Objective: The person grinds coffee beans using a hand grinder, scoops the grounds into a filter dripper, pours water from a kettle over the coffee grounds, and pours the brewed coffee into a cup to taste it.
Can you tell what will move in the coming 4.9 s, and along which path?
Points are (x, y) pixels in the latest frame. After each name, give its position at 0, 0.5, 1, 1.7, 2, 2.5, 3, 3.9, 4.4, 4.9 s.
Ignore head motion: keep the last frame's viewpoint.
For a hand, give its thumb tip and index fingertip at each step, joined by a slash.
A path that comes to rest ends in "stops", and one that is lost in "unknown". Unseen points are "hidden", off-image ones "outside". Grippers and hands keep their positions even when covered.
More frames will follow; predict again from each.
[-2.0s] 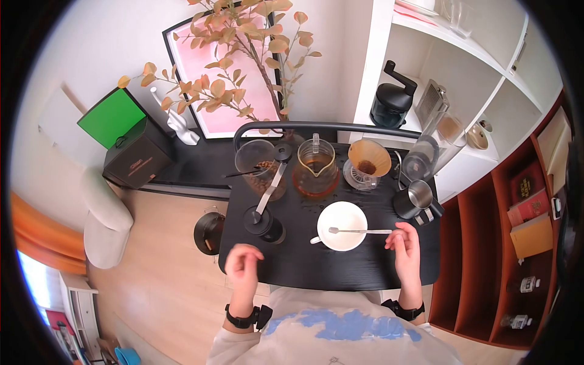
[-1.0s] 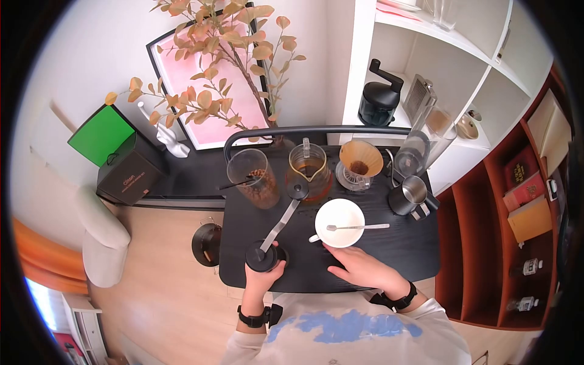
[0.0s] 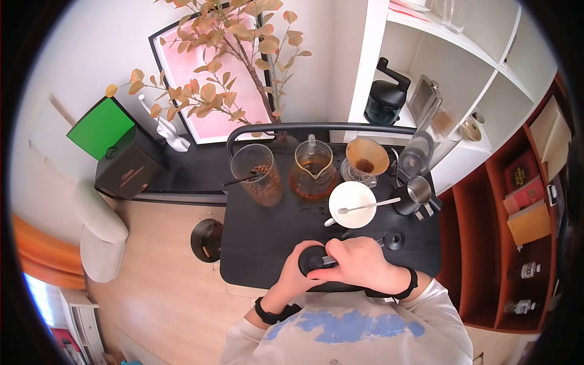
black hand grinder body: (313, 263) (325, 287) (314, 261) (316, 263) (297, 254) (297, 253) (304, 253) stops
black grinder lid with metal crank handle: (347, 255) (346, 257) (347, 250) (355, 237) (380, 237) (371, 240) (361, 245) stops
long black coffee scoop: (243, 180) (243, 180) (243, 180) (243, 180) (243, 180) (243, 180) (243, 180) (262, 150) (273, 143) (316, 200)
left hand: (332, 274)/(318, 245) (330, 299)/(342, 272) (332, 271)/(316, 240) (330, 277)/(326, 243) (319, 267)/(306, 241) (315, 264)/(303, 241) stops
right hand: (312, 276)/(335, 254) (328, 294)/(340, 265) (312, 271)/(334, 249) (323, 259)/(348, 233) (357, 252)/(372, 238) (354, 254)/(360, 242) (339, 241)/(338, 230) (249, 137)/(258, 140) (274, 119)/(277, 129) (348, 168)/(337, 181)

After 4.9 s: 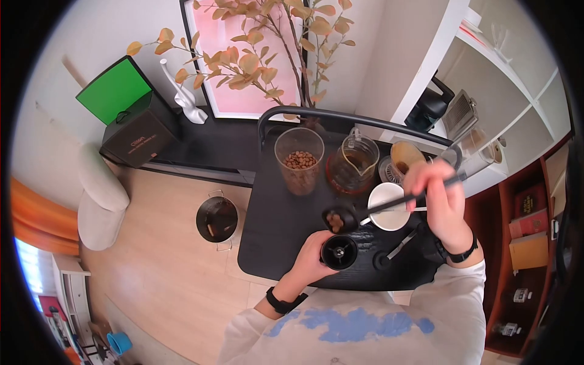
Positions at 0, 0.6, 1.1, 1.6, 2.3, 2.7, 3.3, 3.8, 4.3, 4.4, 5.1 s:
black hand grinder body: (339, 253) (337, 254) (336, 251) (332, 253) (330, 251) (332, 250) (331, 253) (328, 253) (325, 255) (324, 256) (320, 253)
black grinder lid with metal crank handle: (399, 247) (399, 247) (399, 247) (399, 247) (399, 251) (399, 251) (372, 237) (373, 240) (374, 243) (375, 244) (374, 251)
long black coffee scoop: (388, 205) (395, 232) (356, 148) (316, 163) stops
right hand: (430, 180)/(415, 190) (421, 227)/(414, 233) (374, 163)/(370, 153) (350, 173)/(348, 145) (393, 260)/(397, 250) (386, 255)/(395, 250) (345, 252)/(338, 224) (339, 257)/(333, 239) (343, 257)/(331, 241) (344, 255)/(331, 240) (334, 260)/(335, 236)

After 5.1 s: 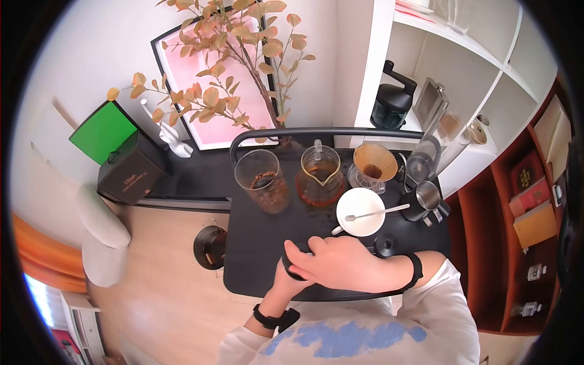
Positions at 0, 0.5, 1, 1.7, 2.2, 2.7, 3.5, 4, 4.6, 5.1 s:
black hand grinder body: (297, 266) (292, 265) (289, 264) (292, 265) (291, 270) (293, 269) (301, 268) (309, 259) hidden hidden
black grinder lid with metal crank handle: (335, 257) (341, 253) (347, 251) (349, 246) (349, 242) (348, 243) (351, 242) (356, 253) (357, 264) (356, 250)
left hand: (321, 269)/(311, 254) (317, 271)/(306, 253) (306, 265)/(305, 257) (306, 269)/(305, 262) (314, 269)/(312, 262) (317, 258)/(315, 250) (316, 260)/(313, 252) (312, 255)/(315, 251) (310, 257)/(310, 251) (309, 250)/(295, 238)
right hand: (296, 270)/(291, 246) (303, 265)/(291, 248) (314, 267)/(296, 248) (323, 267)/(300, 249) (323, 267)/(299, 251) (308, 275)/(302, 251) (305, 271)/(301, 255) (309, 262)/(302, 251) (297, 264)/(303, 246) (310, 265)/(302, 252)

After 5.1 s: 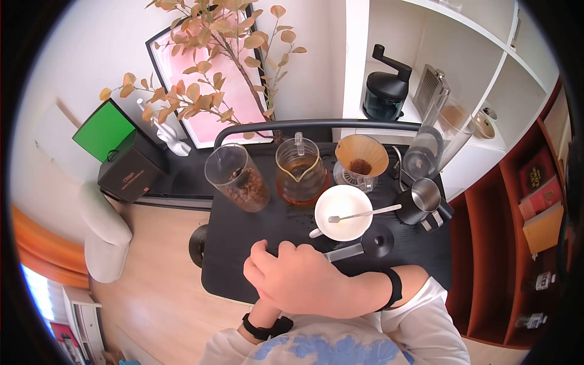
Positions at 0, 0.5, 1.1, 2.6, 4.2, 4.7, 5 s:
black hand grinder body: hidden hidden (275, 268) (266, 262) (284, 260) hidden hidden
black grinder lid with metal crank handle: (326, 257) (329, 272) (310, 269) (271, 291) (260, 297) (257, 307) (252, 304)
left hand: (277, 254)/(263, 240) (290, 256)/(282, 244) (299, 268)/(285, 250) (291, 264)/(268, 246) (310, 266)/(281, 245) (311, 262)/(287, 239) (310, 264)/(288, 240)
right hand: (273, 271)/(262, 256) (252, 286)/(264, 250) (352, 289)/(363, 254) (285, 361)/(291, 352) (254, 334)/(258, 308) (266, 318)/(275, 289) (254, 316)/(269, 290)

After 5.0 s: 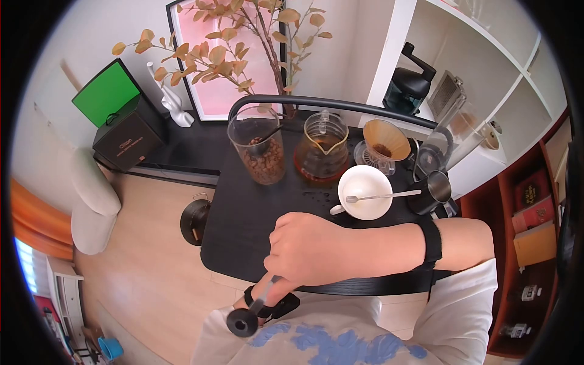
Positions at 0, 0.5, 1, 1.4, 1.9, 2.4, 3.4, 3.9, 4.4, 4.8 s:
black grinder lid with metal crank handle: (272, 280) (271, 283) (279, 289) (276, 293) (286, 299) (292, 300) (308, 306) (310, 307) (292, 301) (326, 307)
left hand: (328, 242)/(306, 215) (324, 248)/(307, 217) (319, 251)/(307, 217) (316, 258)/(307, 223) (313, 267)/(309, 230) unknown
right hand: (275, 294)/(291, 266) (276, 293)/(286, 264) (291, 306)/(294, 276) (278, 311)/(286, 279) (290, 315)/(292, 283) (300, 322)/(301, 287) (309, 323)/(312, 287) (312, 329)/(314, 293) (289, 322)/(297, 288) (331, 328)/(329, 290)

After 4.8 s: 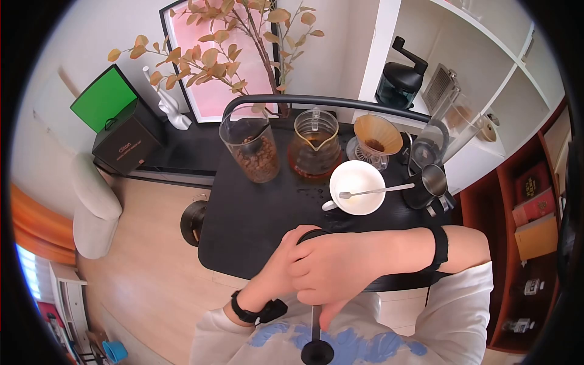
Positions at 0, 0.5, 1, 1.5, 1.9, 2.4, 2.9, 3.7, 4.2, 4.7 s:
black grinder lid with metal crank handle: (317, 303) (308, 303) (283, 291) (311, 301) (312, 304) (287, 290) (321, 299) (300, 304) (328, 303) (314, 302)
left hand: (323, 274)/(321, 235) (330, 266)/(329, 236) (322, 274)/(320, 242) (330, 274)/(334, 238) (335, 274)/(335, 249) (336, 278)/(334, 246) (334, 272)/(336, 234) (326, 255)/(326, 238) (336, 278)/(344, 237) (342, 270)/(337, 238)
right hand: (322, 324)/(320, 286) (312, 326)/(314, 290) (278, 310)/(294, 280) (317, 312)/(316, 278) (315, 322)/(318, 285) (289, 301)/(305, 274) (331, 318)/(329, 279) (305, 316)/(309, 282) (341, 321)/(330, 283) (316, 318)/(322, 280)

